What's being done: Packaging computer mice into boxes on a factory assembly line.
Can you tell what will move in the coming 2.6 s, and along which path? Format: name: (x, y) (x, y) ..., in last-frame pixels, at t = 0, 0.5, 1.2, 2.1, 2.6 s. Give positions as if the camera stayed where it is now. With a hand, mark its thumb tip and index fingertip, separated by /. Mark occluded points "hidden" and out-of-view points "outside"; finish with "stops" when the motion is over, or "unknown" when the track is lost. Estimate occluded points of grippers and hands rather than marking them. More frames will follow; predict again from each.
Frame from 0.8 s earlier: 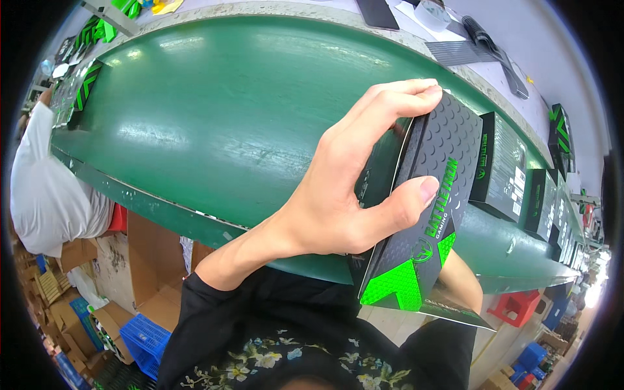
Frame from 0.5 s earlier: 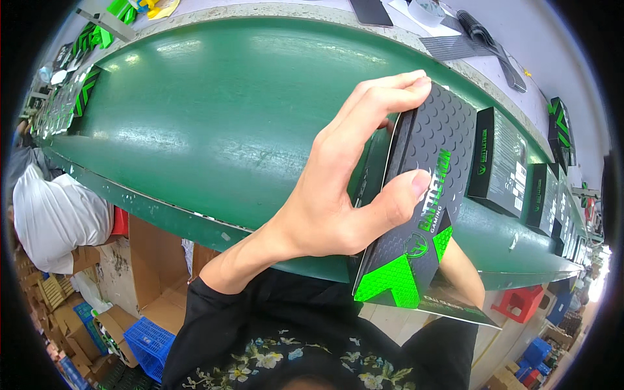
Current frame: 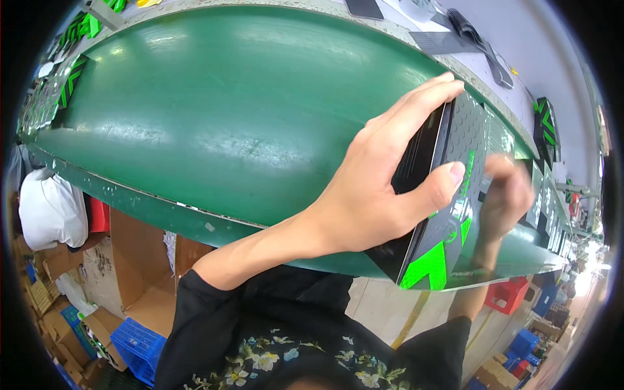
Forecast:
black and green gaming mouse box: (439, 190) (434, 200) (445, 203) (432, 204) (374, 163)
left hand: (443, 171)/(439, 85) (417, 271)/(421, 139) (423, 253)/(428, 141) (423, 274)/(445, 206) (274, 106)/(265, 73)
right hand: (489, 171)/(469, 154) (457, 91)/(435, 108) (455, 120)/(435, 119) (441, 87)/(417, 114) (411, 113)/(409, 101)

